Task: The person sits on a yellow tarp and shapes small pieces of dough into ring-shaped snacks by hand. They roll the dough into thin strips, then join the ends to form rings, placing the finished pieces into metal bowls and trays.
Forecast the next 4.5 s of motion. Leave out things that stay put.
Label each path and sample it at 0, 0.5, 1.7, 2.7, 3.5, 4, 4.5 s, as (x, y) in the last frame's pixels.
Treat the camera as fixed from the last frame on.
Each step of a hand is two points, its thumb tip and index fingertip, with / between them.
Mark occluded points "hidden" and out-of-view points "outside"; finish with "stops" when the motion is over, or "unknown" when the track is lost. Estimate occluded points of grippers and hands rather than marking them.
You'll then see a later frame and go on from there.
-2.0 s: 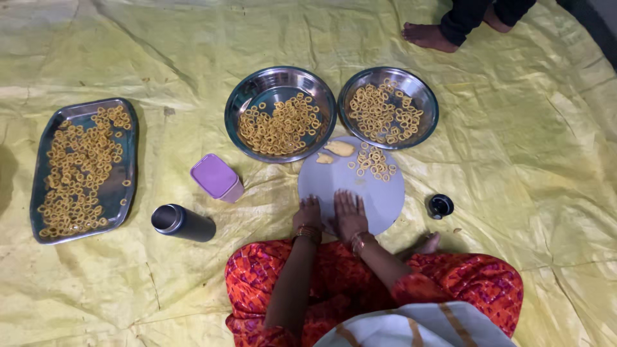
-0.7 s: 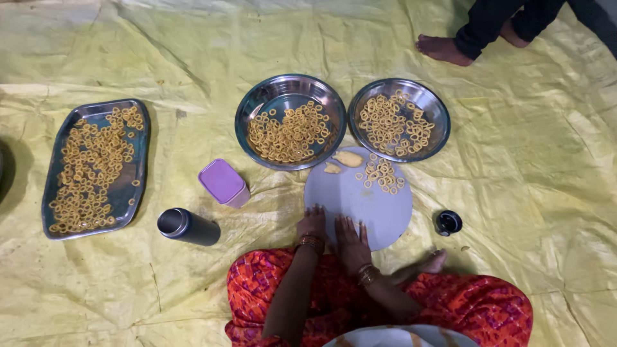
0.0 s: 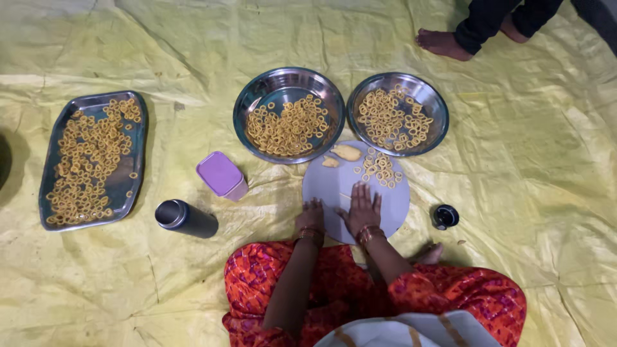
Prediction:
thin dough strip: (347, 197) (352, 198) (361, 198) (367, 197) (360, 208) (373, 213) (372, 214)
left hand: (325, 233)/(320, 198) (326, 231)/(321, 199) (319, 212)/(320, 197) stops
right hand: (336, 209)/(356, 183) (342, 211)/(363, 187) (349, 216)/(376, 196) (359, 213)/(389, 195) (354, 225)/(373, 206) (333, 222)/(346, 197) (334, 225)/(346, 200)

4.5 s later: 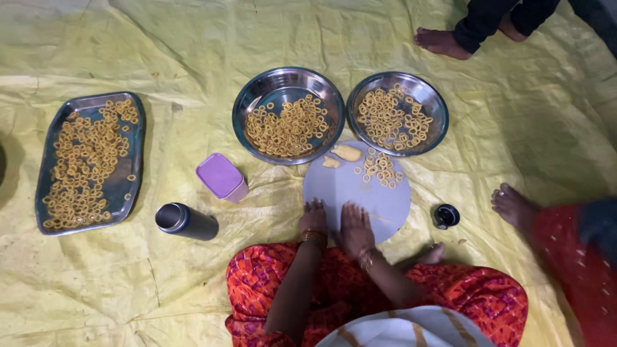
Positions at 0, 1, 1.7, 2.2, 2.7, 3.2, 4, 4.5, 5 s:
thin dough strip: (374, 217) (356, 201) hidden hidden hidden (365, 204) (364, 212) stops
right hand: (335, 228)/(347, 203) (344, 209)/(364, 186) (341, 236)/(362, 209) (341, 237)/(364, 211) (348, 231)/(373, 208) (354, 226)/(381, 205) (353, 234)/(375, 213) (334, 215)/(352, 189) (353, 232)/(350, 220)

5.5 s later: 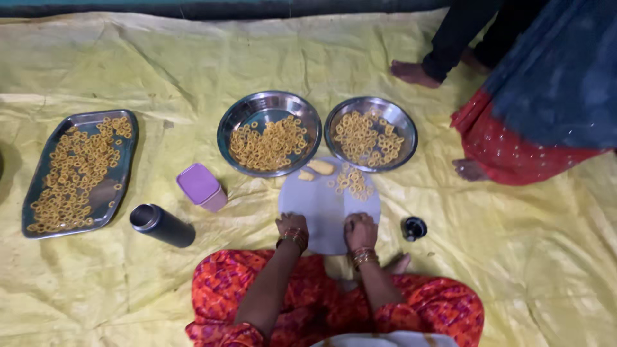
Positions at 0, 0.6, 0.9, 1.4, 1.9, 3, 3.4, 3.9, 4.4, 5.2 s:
thin dough strip: (334, 220) (342, 222) (340, 222) (339, 225) (314, 243) (312, 242) (314, 240) (318, 248) hidden hidden
left hand: (299, 225)/(298, 217) (316, 216)/(321, 214) (316, 214)/(321, 212) (316, 224)/(318, 224) (302, 244)/(304, 234) (308, 237)/(305, 229) (309, 244)/(312, 235) (321, 250)/(322, 239) (319, 240)/(321, 229) (321, 236)/(319, 226)
right hand: (347, 222)/(348, 219) (357, 209)/(355, 206) (354, 214)/(357, 206) (363, 218)/(365, 207) (316, 249)/(314, 249) (323, 248)/(321, 243) (317, 246)/(319, 240) (322, 247)/(319, 244) (357, 205)/(353, 201) (322, 227)/(308, 219)

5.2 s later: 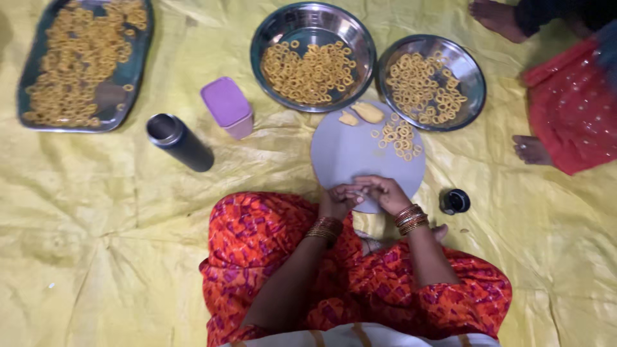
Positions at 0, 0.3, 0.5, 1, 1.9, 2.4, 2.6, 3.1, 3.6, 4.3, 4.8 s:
thin dough strip: hidden hidden hidden (388, 184) (386, 179) (387, 182) (375, 185) (365, 199) (364, 196) (366, 191) (365, 190)
small dough ring: (359, 198) (360, 192) (365, 193) (409, 154) hidden hidden hidden hidden hidden hidden hidden
right hand: (370, 191)/(355, 180) (372, 192)/(360, 184) (370, 194)/(362, 187) (407, 168)/(413, 153) (388, 187)/(391, 179) (393, 186)/(391, 182) (382, 189)/(382, 186) (371, 202)/(368, 193) (374, 188)/(370, 187) (375, 191)/(368, 185) (378, 192)/(372, 186)

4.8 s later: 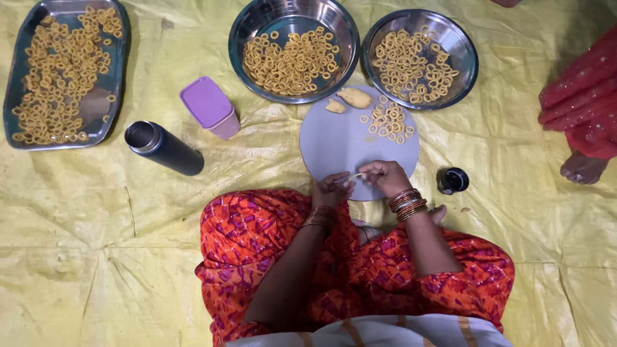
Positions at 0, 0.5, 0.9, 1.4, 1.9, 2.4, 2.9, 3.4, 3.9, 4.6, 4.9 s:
left hand: (346, 184)/(347, 175) (349, 184)/(349, 181) (346, 183)/(345, 176) (343, 193)/(347, 177) (347, 188)/(349, 178) (350, 187)/(348, 181) (345, 182)/(344, 175) (348, 183)/(347, 177) (337, 174)/(342, 171) (343, 180)/(342, 171) (342, 181)/(342, 172)
right hand: (367, 177)/(361, 171) (368, 174)/(362, 170) (362, 185)/(359, 181) (353, 187)/(354, 181) (374, 171)/(369, 168) (369, 182)/(362, 172) (358, 181)/(350, 180) (364, 180)/(360, 174) (361, 178)/(354, 175) (355, 183)/(354, 177) (353, 185)/(351, 180)

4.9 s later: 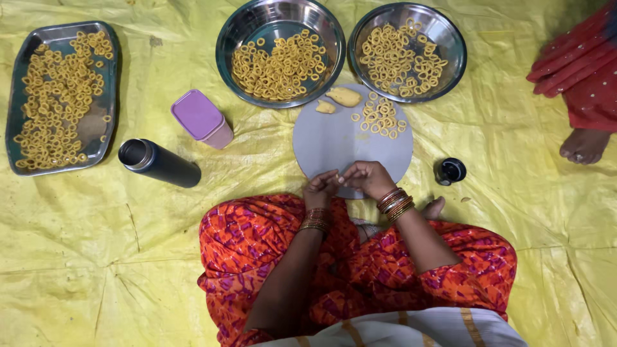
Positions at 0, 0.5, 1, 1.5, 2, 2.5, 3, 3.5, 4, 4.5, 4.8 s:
small dough lump: (325, 107) (325, 107) (325, 107) (325, 107) (325, 107) (325, 107) (325, 107) (325, 107) (325, 107) (319, 111) (305, 108)
left hand: (337, 180)/(336, 171) (335, 178)/(334, 170) (335, 176)/(335, 170) (336, 176)/(335, 171) (336, 178)/(334, 169) (340, 184)/(335, 166) (337, 177)/(338, 168) (340, 180)/(337, 171) (290, 147)/(286, 142) (292, 154)/(291, 147) (281, 144)/(282, 138)
right hand: (347, 183)/(345, 178) (348, 183)/(350, 175) (348, 181)/(347, 177) (347, 180)/(345, 174) (355, 169)/(350, 164) (352, 170)/(345, 176) (357, 172)/(350, 173) (370, 165)/(369, 156) (362, 164)/(355, 157) (320, 118)/(323, 105) (339, 119)/(334, 109)

